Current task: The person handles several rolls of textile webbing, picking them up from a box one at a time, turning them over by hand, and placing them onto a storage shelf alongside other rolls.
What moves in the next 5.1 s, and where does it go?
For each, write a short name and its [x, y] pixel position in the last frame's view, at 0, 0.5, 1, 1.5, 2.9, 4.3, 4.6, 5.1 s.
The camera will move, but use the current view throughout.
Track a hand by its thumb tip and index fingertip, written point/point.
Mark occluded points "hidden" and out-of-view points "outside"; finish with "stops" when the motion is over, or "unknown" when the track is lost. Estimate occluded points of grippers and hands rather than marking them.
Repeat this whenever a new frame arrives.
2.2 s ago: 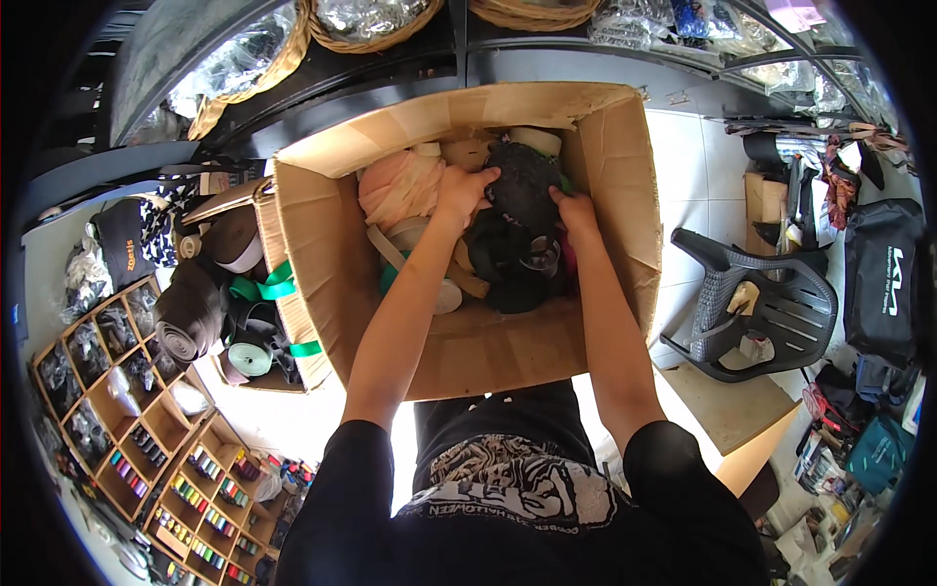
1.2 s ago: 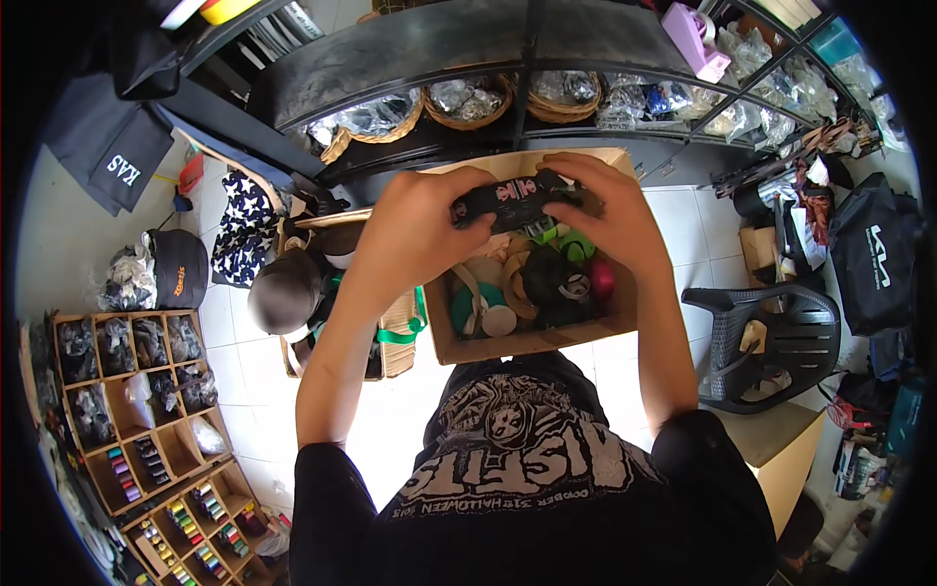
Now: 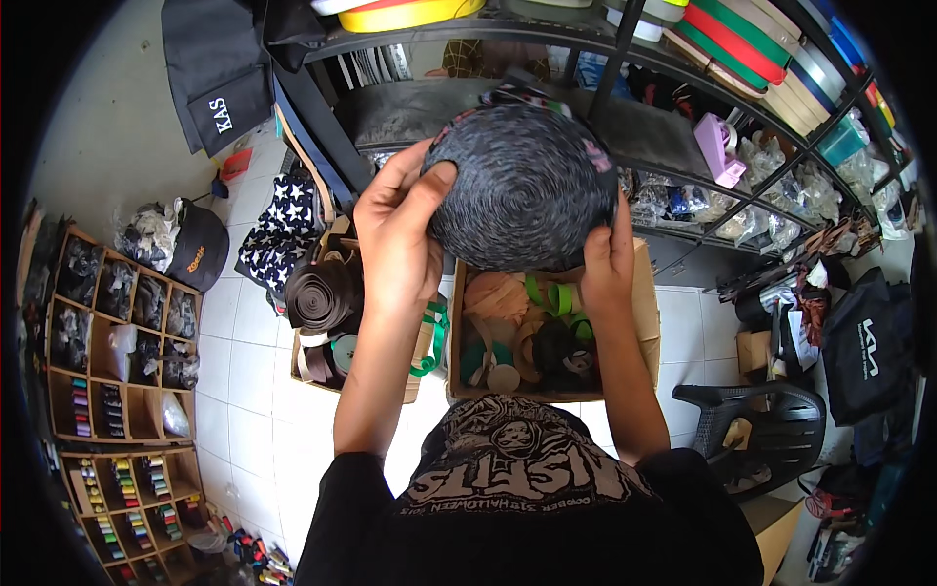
black patterned webbing roll: [520, 185] [517, 164] [531, 155] [535, 138] outside hidden hidden hidden
left hand: [449, 172]/[448, 141] [440, 143]/[448, 124] [487, 152]/[490, 137] [495, 135]/[493, 118] [450, 207]/[450, 192] [472, 333]/[464, 327] [492, 319]/[489, 301] [474, 343]/[468, 331]
right hand: [597, 221]/[601, 173] [605, 187]/[584, 157] [582, 182]/[583, 150] [587, 163]/[580, 139] outside [562, 365]/[562, 359] [574, 367]/[573, 361] [573, 369]/[572, 364]

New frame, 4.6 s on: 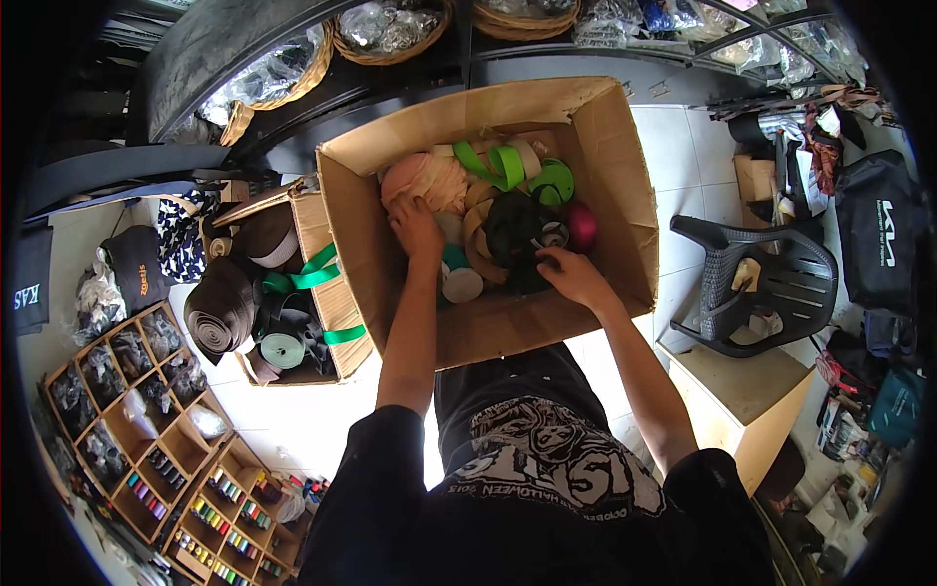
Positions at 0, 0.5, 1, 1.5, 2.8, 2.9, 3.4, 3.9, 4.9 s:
off-white webbing roll: [448, 231] [448, 231] [460, 236] [465, 288] hidden outside hidden hidden hidden
left hand: [424, 215]/[412, 196] [417, 242]/[406, 228] [450, 249]/[448, 218] [436, 241]/[426, 203] unknown
right hand: [541, 268]/[539, 254] [540, 271]/[538, 259] [542, 265]/[541, 252] [497, 238]/[491, 180] unknown

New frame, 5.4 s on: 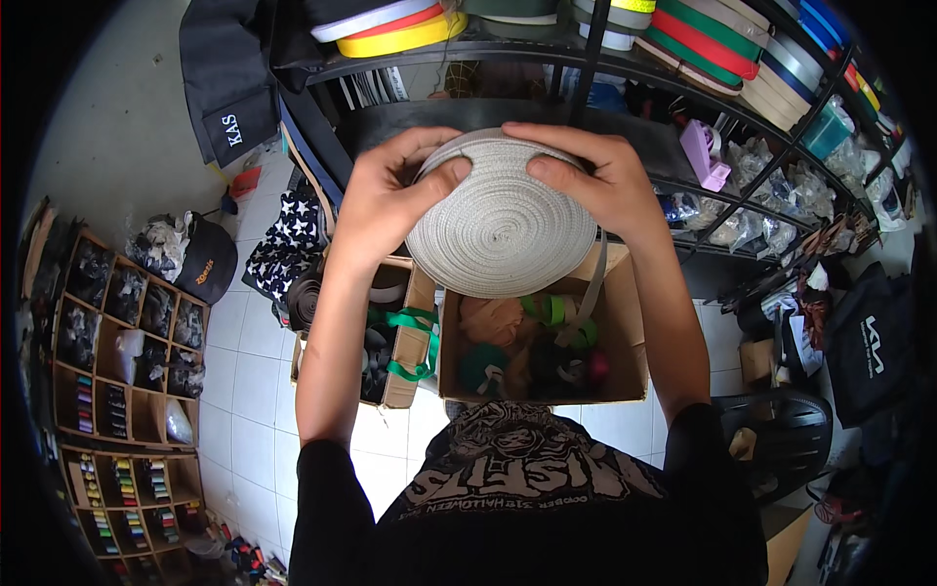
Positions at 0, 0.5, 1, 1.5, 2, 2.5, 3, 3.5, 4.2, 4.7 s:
off-white webbing roll: [501, 218] [498, 178] [468, 89] [428, 87] [475, 92] [523, 207] [488, 151] [495, 111] [502, 103] [496, 54]
left hand: [465, 159]/[461, 144] [428, 105]/[446, 107] [355, 110]/[397, 88] [318, 115]/[351, 84] [364, 115]/[403, 90] [431, 152]/[440, 129] [403, 107]/[428, 106] [390, 125]/[417, 106] [381, 124]/[413, 107] [410, 74]/[405, 40]
right hand: [532, 167]/[515, 129] [533, 123]/[519, 81] [541, 125]/[584, 85] [559, 152]/[533, 136] [498, 168]/[541, 122] [554, 211]/[552, 168] [556, 141]/[571, 95] [576, 130]/[599, 97] [563, 133]/[595, 103] [586, 116]/[580, 65]

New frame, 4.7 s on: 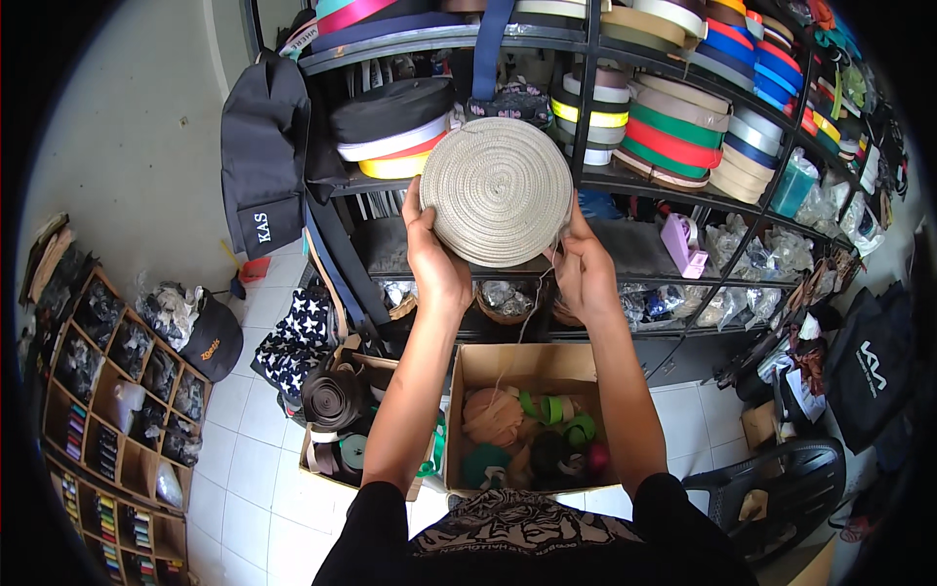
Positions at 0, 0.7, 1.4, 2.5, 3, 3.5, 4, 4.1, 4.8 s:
off-white webbing roll: [496, 192] [507, 99] [511, 96] hidden hidden hidden hidden hidden [505, 97]
peach webbing bundle: [492, 416] [492, 416] [492, 416] [492, 416] [487, 427] [495, 422] [511, 418] [501, 418] [526, 353]
left hand: [429, 211]/[423, 176] [476, 126]/[468, 96] [492, 112]/[482, 101] [487, 395]/[488, 397] [468, 430]/[463, 436] [489, 421]/[472, 418] [510, 419]/[503, 414] [502, 418]/[496, 413] [501, 351]/[502, 334]
right hand: [569, 242]/[564, 194] [563, 97]/[567, 90] [556, 84]/[557, 79] [583, 378]/[579, 377] [561, 464]/[562, 463] [566, 470]/[566, 468] [571, 467]/[572, 465] [568, 461]/[569, 460] [568, 368]/[555, 345]

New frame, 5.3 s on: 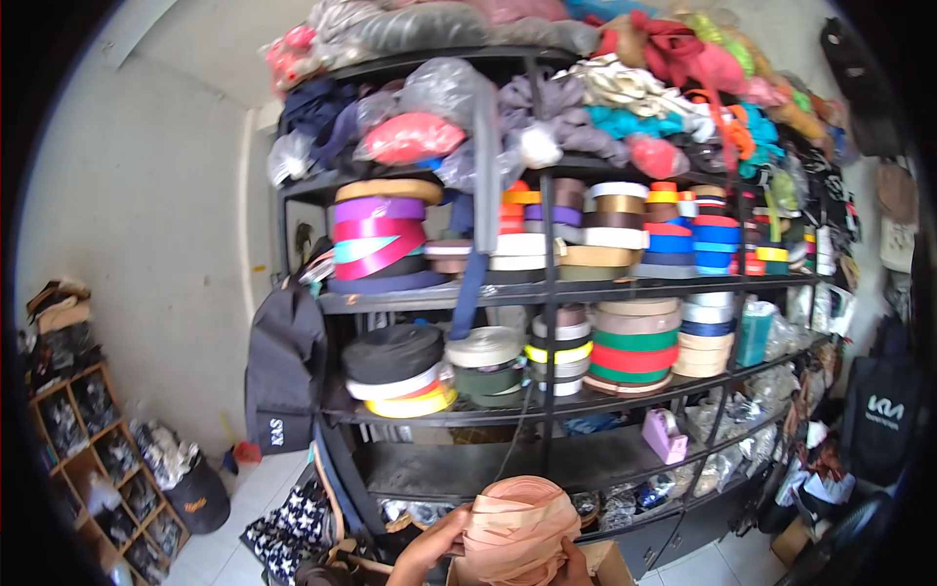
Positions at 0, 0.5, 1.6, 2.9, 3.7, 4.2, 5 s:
peach webbing bundle: [520, 532] [536, 526] [512, 551] [541, 566] [768, 555] [840, 485] [839, 340]
left hand: [464, 513]/[479, 509] [472, 523]/[499, 512] [486, 576]/[478, 539] [488, 570]/[508, 546] outside/[755, 563] [817, 534]/[841, 495] [833, 368]/[834, 345]
right hand: [563, 532]/[554, 544] [576, 537]/[550, 531] [557, 564]/[541, 566] outside outside/[749, 576] [841, 510]/[832, 502] [846, 349]/[836, 345]

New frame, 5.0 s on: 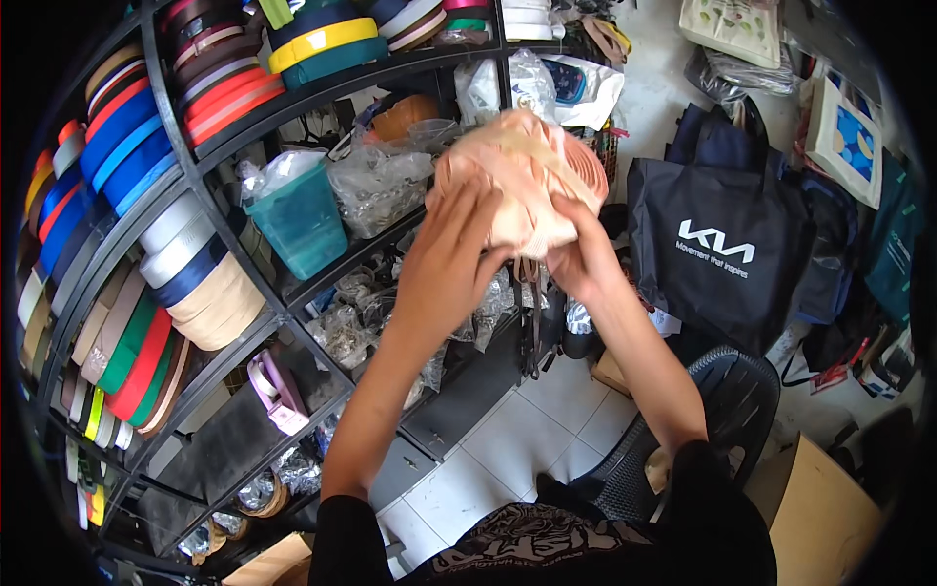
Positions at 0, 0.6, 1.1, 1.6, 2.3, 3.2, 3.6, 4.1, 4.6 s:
peach webbing bundle: [520, 183] [453, 107] [454, 123] [457, 126] hidden hidden hidden hidden hidden
left hand: [512, 255]/[502, 198] [433, 145]/[429, 117] [435, 160]/[423, 140] [484, 186]/[474, 160] outside outside outside outside outside
right hand: [562, 194]/[537, 179] [462, 112]/[448, 114] [470, 118]/[457, 126] [502, 153]/[488, 162] [449, 549]/[446, 554] outside outside outside outside

